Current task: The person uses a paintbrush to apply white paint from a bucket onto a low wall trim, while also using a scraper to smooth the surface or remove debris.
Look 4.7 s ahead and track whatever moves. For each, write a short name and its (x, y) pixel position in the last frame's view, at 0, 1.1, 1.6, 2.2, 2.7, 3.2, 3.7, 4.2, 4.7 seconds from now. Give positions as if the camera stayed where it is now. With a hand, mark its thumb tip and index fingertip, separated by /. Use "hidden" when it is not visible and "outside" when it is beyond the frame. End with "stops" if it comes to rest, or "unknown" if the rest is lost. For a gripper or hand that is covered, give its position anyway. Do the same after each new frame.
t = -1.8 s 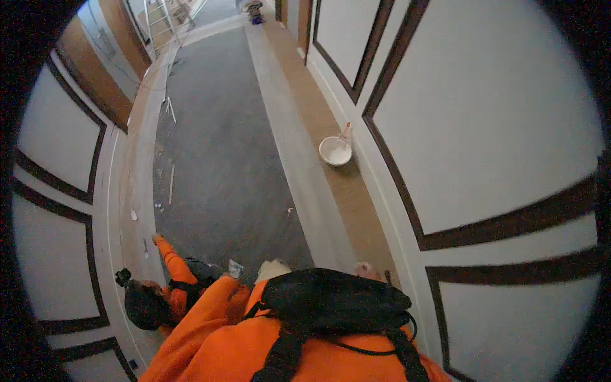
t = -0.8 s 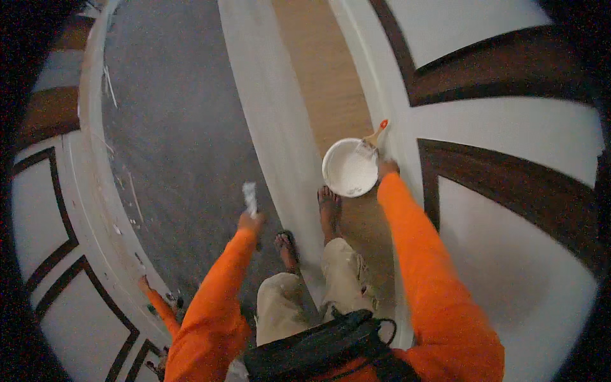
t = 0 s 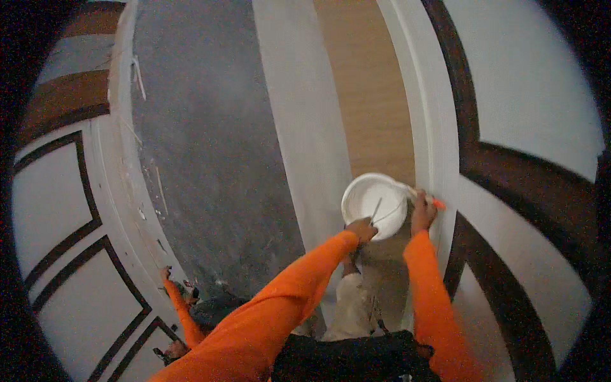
white paint bucket: (374, 206) (123, 181) (107, 114) (105, 60) (109, 6) hidden hidden hidden hidden
metal scraper: (361, 239) (112, 195) hidden hidden hidden hidden hidden hidden hidden
left hand: (375, 230)/(367, 226) (105, 173)/(113, 176) (93, 120)/(99, 120) (98, 45)/(101, 45) unknown
right hand: (420, 190)/(416, 195) outside/(321, 5) unknown

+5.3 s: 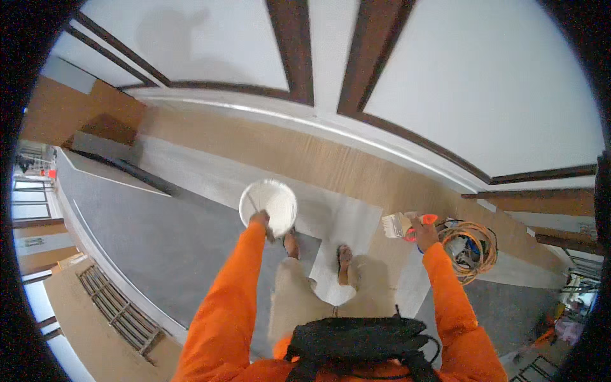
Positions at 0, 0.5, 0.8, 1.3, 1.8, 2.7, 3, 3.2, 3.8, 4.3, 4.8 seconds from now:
white paint bucket: (268, 207) (289, 168) stops
paintbrush with orange-tipped handle: (409, 223) (340, 175) (343, 156) (338, 154) (332, 166) (371, 176) (373, 186) (376, 187) stops
metal scraper: (262, 219) (271, 171) (269, 168) (257, 156) (313, 134) (351, 170) (352, 171) (357, 168) stops
left hand: (266, 211)/(265, 213) (277, 166)/(279, 166) (275, 166)/(278, 164) (265, 150)/(263, 148) (315, 125)/(320, 130) (316, 107)/(314, 107) (316, 106)/(313, 107) (316, 106)/(312, 108) (321, 104)/(316, 102) (319, 101)/(313, 104) (322, 103)/(319, 103)
right hand: (411, 215)/(409, 221) (340, 163)/(344, 171) (339, 144)/(341, 150) (335, 135)/(334, 140) (333, 143)/(328, 148) (358, 177)/(364, 177) (359, 179)/(361, 181) (362, 176)/(364, 176) stops

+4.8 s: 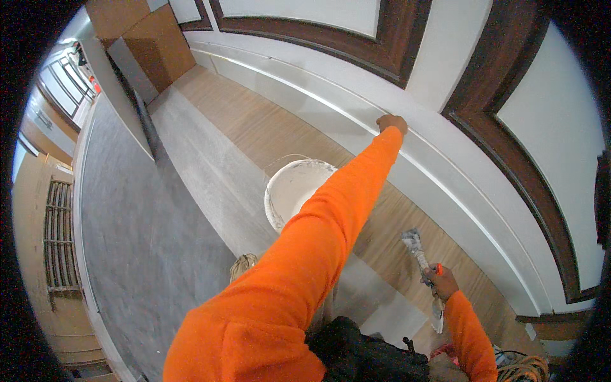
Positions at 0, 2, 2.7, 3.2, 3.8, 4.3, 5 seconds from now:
paintbrush with orange-tipped handle: (438, 299) (444, 245) (410, 227) (362, 252) (367, 254) (366, 252) (361, 252)
metal scraper: (420, 258) (449, 228) (475, 224) (521, 226) (519, 220) (524, 226) (509, 211)
left hand: (400, 129)/(395, 129) (457, 231)/(445, 250) (423, 238)/(407, 235) (372, 264)/(369, 263) (369, 264)/(377, 265) (377, 263)/(372, 265) (369, 263)/(368, 263)
right hand: (426, 271)/(425, 274) (481, 207)/(466, 206) (471, 222)/(467, 218) (518, 220)/(522, 221) (513, 213)/(518, 213) (516, 216)/(521, 218) (505, 207)/(510, 206)

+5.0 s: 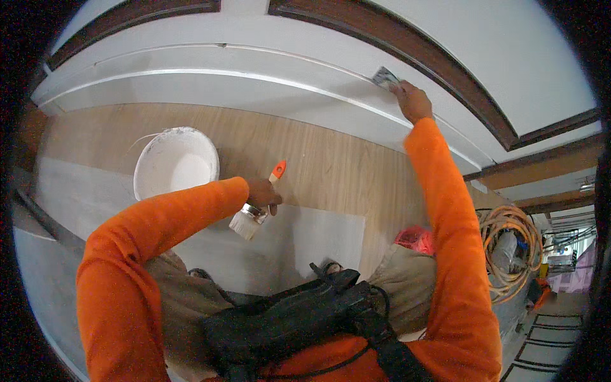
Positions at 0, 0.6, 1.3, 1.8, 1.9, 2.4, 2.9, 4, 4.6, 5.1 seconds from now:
paintbrush with orange-tipped handle: (259, 202) (257, 200) (259, 205) (277, 202) (278, 203) (270, 219) (268, 217) (265, 213) (253, 191) (266, 179)
metal scraper: (399, 90) (387, 86) (324, 59) (297, 57) (281, 69) (233, 85) (233, 81) (237, 82) (278, 138) (292, 159)
left hand: (273, 208)/(273, 208) (271, 207)/(274, 206) (271, 209)/(275, 208) (287, 213)/(291, 208) (282, 214)/(290, 210) (275, 230)/(283, 220) (276, 223)/(279, 219) (271, 223)/(276, 216) (260, 194)/(270, 188) (276, 181)/(281, 175)
right hand: (392, 87)/(398, 85) (386, 85)/(389, 79) (320, 59)/(328, 56) (289, 59)/(298, 56) (271, 65)/(277, 64) (224, 67)/(224, 76) (225, 64)/(224, 74) (230, 70)/(230, 70) (255, 136)/(263, 136) (275, 144)/(276, 144)

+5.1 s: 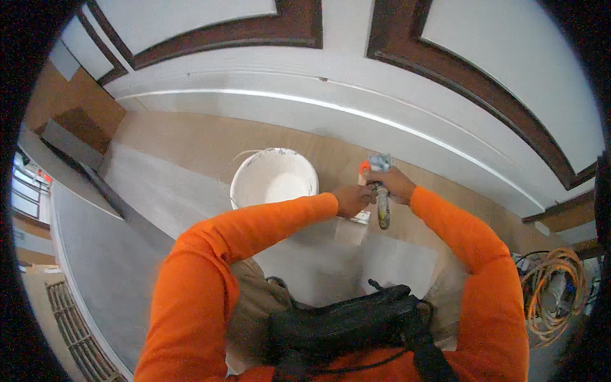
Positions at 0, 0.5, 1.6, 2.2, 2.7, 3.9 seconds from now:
paintbrush with orange-tipped handle: (357, 205) (409, 200) (479, 233) (471, 228) (472, 227) (489, 188)
metal scraper: (382, 190) (430, 191) (494, 227) (486, 214) (487, 211) (497, 209)
left hand: (366, 208)/(371, 204) (322, 86)/(316, 87) (323, 85)/(317, 87) (312, 93)/(301, 93) (307, 93)/(302, 93) (488, 177)/(488, 191)
right hand: (369, 175)/(369, 175) (420, 178)/(420, 181) (486, 207)/(488, 213) (483, 207)/(483, 214) (482, 206)/(483, 213) (486, 206)/(494, 180)

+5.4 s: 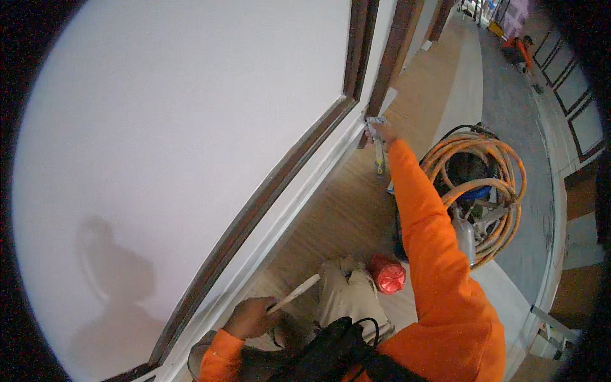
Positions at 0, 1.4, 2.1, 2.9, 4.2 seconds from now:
paintbrush with orange-tipped handle: (283, 302) (281, 294) (288, 285) (289, 279) (289, 273)
metal scraper: (377, 144) (375, 141) (385, 126) (360, 145) (361, 144)
left hand: (278, 316)/(273, 309) (276, 308)/(268, 303) (282, 299)/(273, 295) (283, 293)/(273, 290) (284, 289)/(275, 284)
right hand: (370, 120)/(367, 123) (368, 117)/(363, 119) (370, 123)/(367, 113) (357, 112)/(356, 117) (359, 113)/(359, 117)

